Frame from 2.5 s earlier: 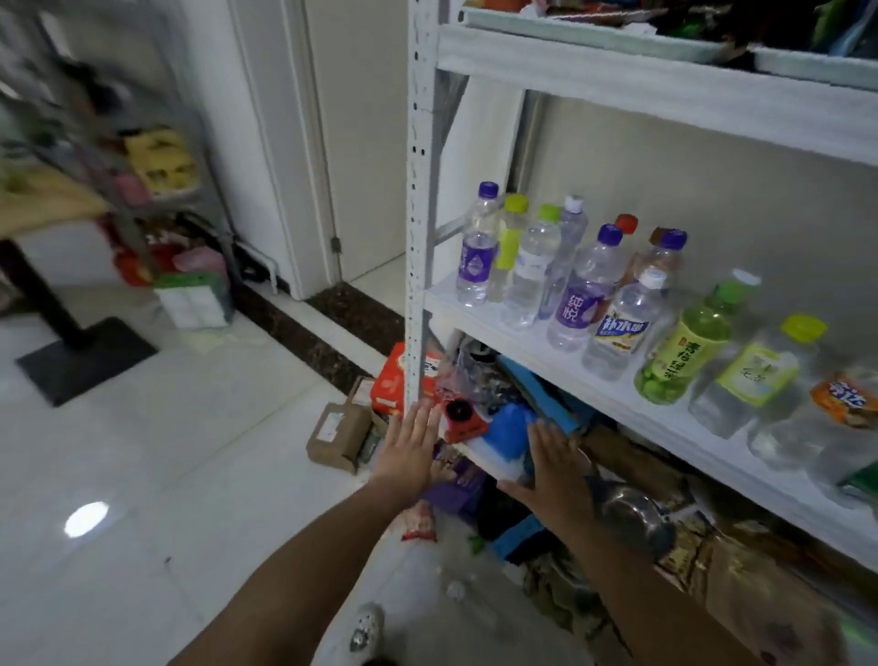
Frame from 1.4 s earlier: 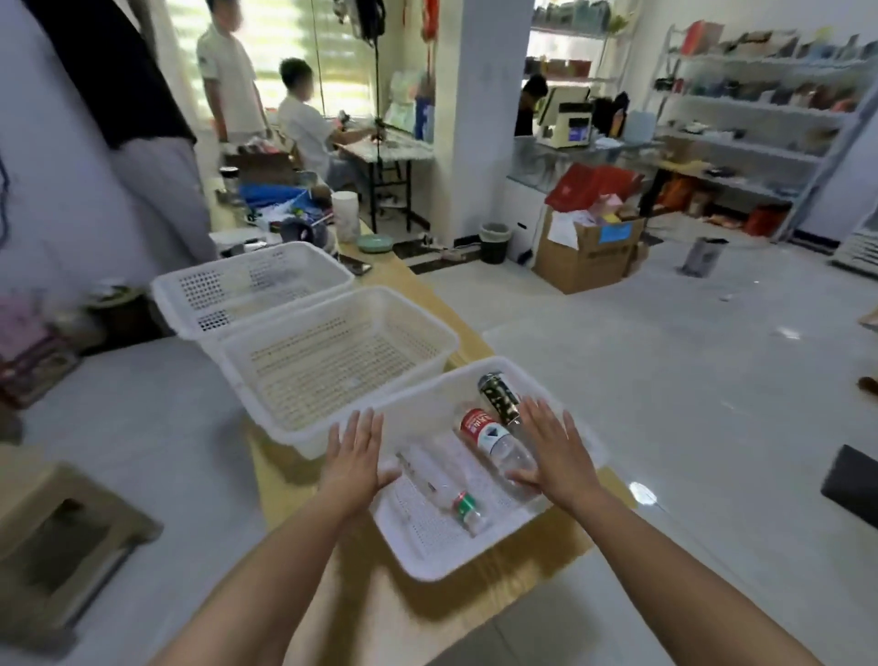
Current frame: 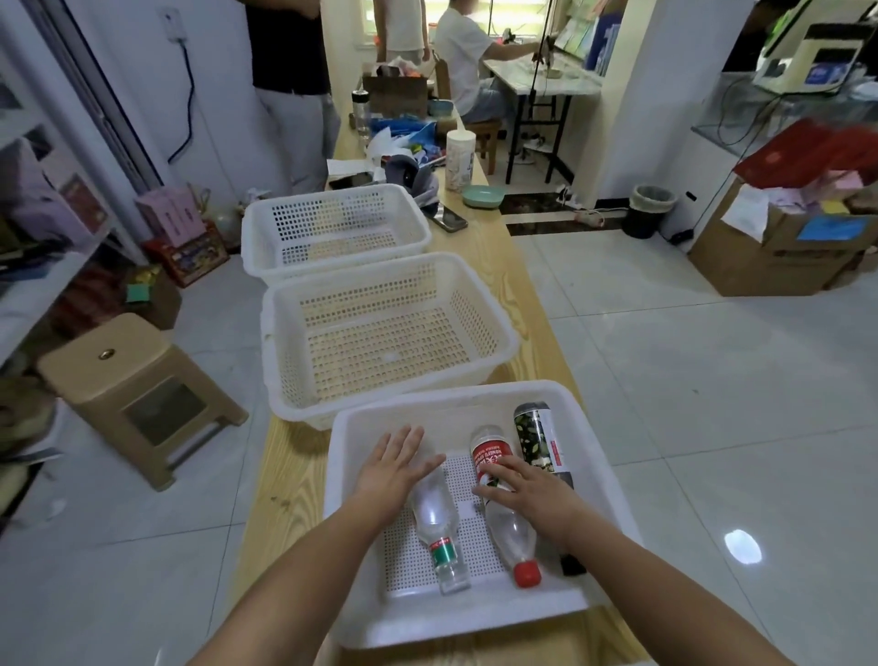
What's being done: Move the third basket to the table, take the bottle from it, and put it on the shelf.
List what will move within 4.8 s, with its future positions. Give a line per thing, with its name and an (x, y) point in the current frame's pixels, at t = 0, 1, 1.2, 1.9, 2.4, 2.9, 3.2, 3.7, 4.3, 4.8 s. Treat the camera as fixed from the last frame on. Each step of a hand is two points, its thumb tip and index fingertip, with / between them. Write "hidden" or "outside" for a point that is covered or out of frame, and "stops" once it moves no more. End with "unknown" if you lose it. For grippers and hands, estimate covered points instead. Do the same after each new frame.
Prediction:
white-capped tea bottle with green neck band: (438, 526) (434, 525) (440, 492) (402, 429) (401, 430) (405, 440) (428, 442) (578, 564) hidden hidden
red-capped water bottle with red label: (505, 508) (492, 503) (492, 455) (465, 440) (456, 468) (488, 469) (533, 495) outside hidden hidden
left hand: (398, 484)/(443, 444) (374, 537)/(399, 492) (407, 495)/(408, 441) (414, 451)/(388, 434) (410, 451)/(387, 436) (412, 465)/(392, 446) (432, 461)/(413, 448) (571, 594)/(568, 571) unknown
right hand: (523, 509)/(474, 479) (502, 512)/(471, 476) (470, 481)/(486, 437) (446, 451)/(484, 435) (446, 497)/(467, 467) (450, 490)/(485, 472) (483, 506)/(529, 487) outside unknown

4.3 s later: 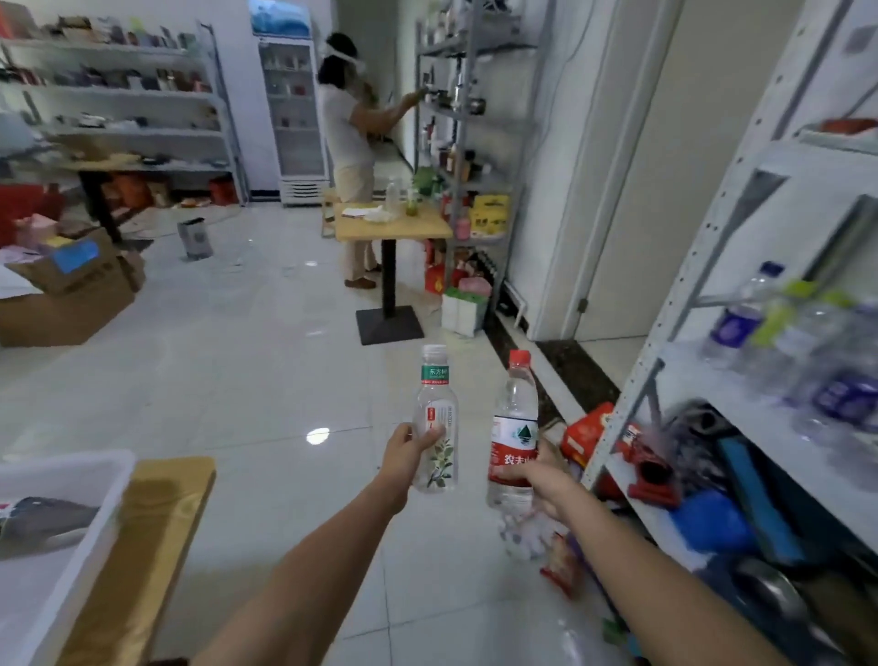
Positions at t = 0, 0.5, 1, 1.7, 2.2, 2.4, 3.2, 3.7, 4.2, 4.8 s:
white-capped tea bottle with green neck band: (436, 420) (713, 464) outside outside outside outside outside outside outside outside
red-capped water bottle with red label: (514, 431) (846, 549) outside outside outside outside outside outside outside outside
left hand: (442, 429)/(433, 430) (722, 482)/(708, 474) outside/(870, 537) outside outside outside outside outside outside outside
right hand: (489, 477)/(508, 446) (772, 568)/(828, 564) outside outside outside outside outside outside outside outside

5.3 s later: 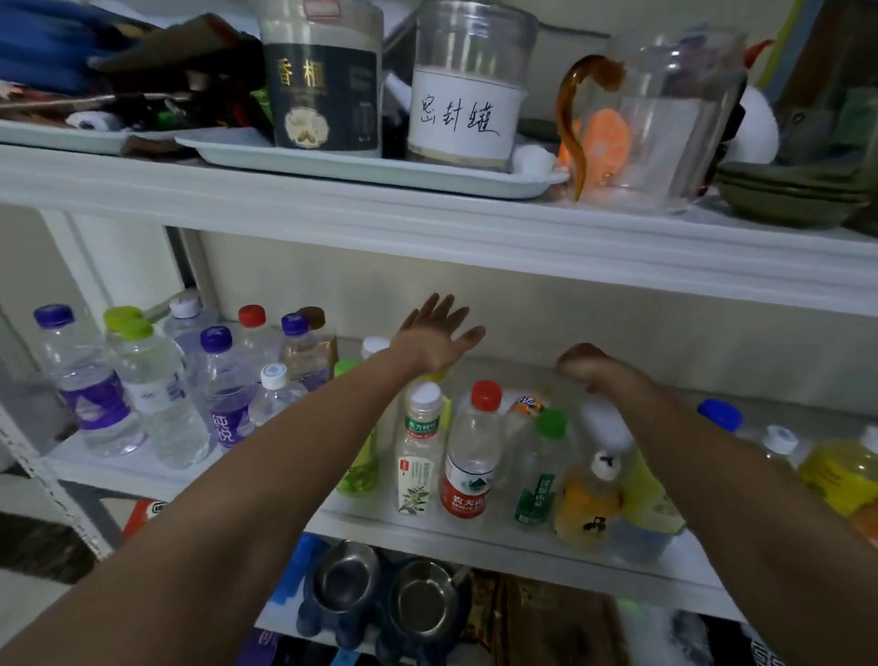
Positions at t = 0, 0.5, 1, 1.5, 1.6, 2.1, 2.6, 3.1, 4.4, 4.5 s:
Fanta bottle with orange cap and label: (524, 411) (524, 411) (523, 412) (513, 384) (511, 382) (506, 385) (510, 400) hidden hidden hidden
left hand: (479, 331)/(464, 303) (482, 345)/(460, 330) (475, 344)/(463, 331) (478, 341)/(465, 322) (477, 341)/(463, 322) (474, 333)/(455, 306) (451, 336)/(432, 305) (354, 374)/(338, 322) unknown
right hand: (555, 368)/(556, 369) (519, 379)/(535, 374) (507, 398)/(522, 400) (498, 354)/(509, 344) (499, 345)/(509, 333) (489, 343)/(497, 317) (491, 345)/(502, 331) (427, 346)/(448, 319) unknown

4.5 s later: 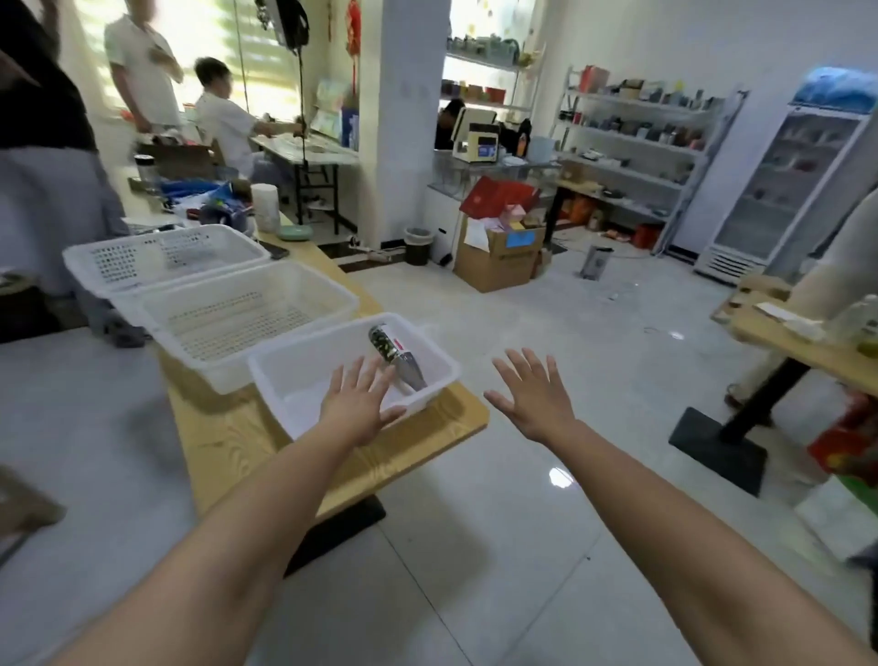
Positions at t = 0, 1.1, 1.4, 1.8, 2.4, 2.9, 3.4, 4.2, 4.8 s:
dark bottle with black cap: (398, 357) (398, 357) (398, 357) (401, 349) (388, 342) (431, 297) (608, 372) hidden hidden
left hand: (402, 401)/(390, 361) (348, 338)/(333, 314) (349, 338)/(331, 316) (339, 346)/(319, 324) (332, 346)/(314, 321) (377, 335)/(372, 304) (524, 361)/(532, 326) outside unknown
right hand: (489, 387)/(496, 355) (429, 335)/(395, 324) (399, 354)/(375, 356) (424, 360)/(400, 357) (402, 347)/(378, 337) (420, 321)/(440, 311) (588, 373)/(612, 385) outside unknown

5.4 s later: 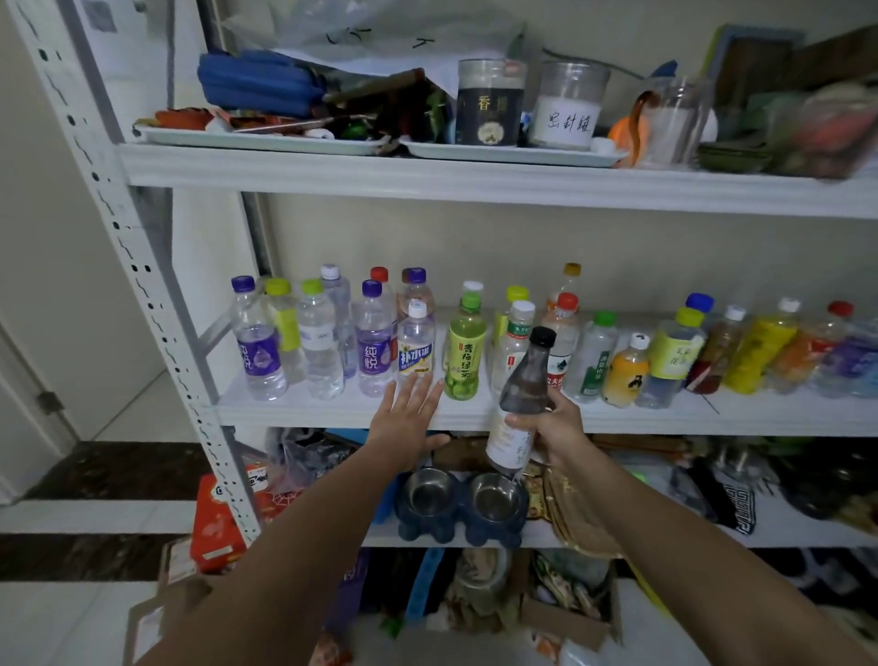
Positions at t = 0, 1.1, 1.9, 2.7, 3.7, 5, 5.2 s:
dark bottle with black cap: (521, 402) (481, 360) (477, 362) (472, 350) stops
left hand: (447, 430)/(438, 376) (434, 414)/(423, 366) (428, 425)/(416, 376) (417, 426)/(404, 379) (404, 443)/(390, 393) (308, 648)/(280, 570) (288, 647)/(260, 576)
right hand: (499, 425)/(516, 392) (473, 382)/(483, 352) (468, 401)/(487, 377) (473, 389)/(480, 378) (463, 399)/(481, 387) (418, 593)/(455, 523) (404, 600)/(442, 534)

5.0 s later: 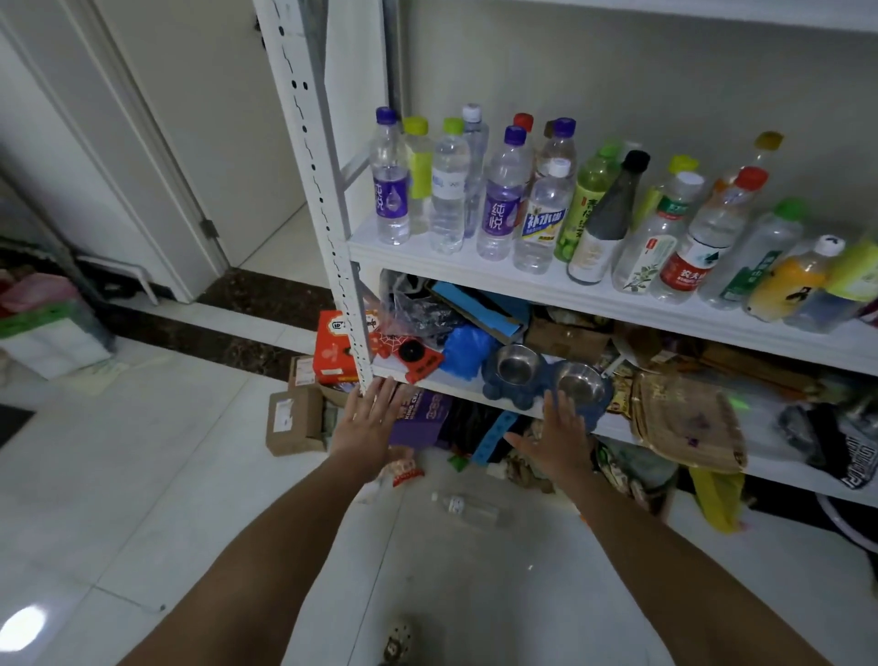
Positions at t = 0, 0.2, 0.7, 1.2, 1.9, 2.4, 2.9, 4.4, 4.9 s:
clear water bottle with white cap and white label: (469, 509) (469, 509) (469, 509) (469, 509) (456, 501) (447, 504) (400, 506) (415, 514) (413, 498)
clear bottle with orange and white label: hidden hidden (343, 463) (343, 463) (343, 463) (343, 463) (341, 460) (370, 513) (379, 501)
left hand: (416, 439)/(400, 379) (396, 437)/(380, 382) (401, 495)/(387, 462) (387, 499)/(369, 475) (374, 501)/(350, 482) (354, 494)/(336, 473) (347, 489)/(343, 462) (378, 522)/(361, 517) (389, 514)/(383, 511)
right hand: (506, 429)/(550, 386) (490, 434)/(532, 394) (464, 491)/(495, 462) (452, 515)/(474, 478) (464, 518)/(464, 486) (455, 517)/(456, 489) (415, 508)/(408, 493) (409, 534)/(420, 519) (401, 517)/(412, 511)

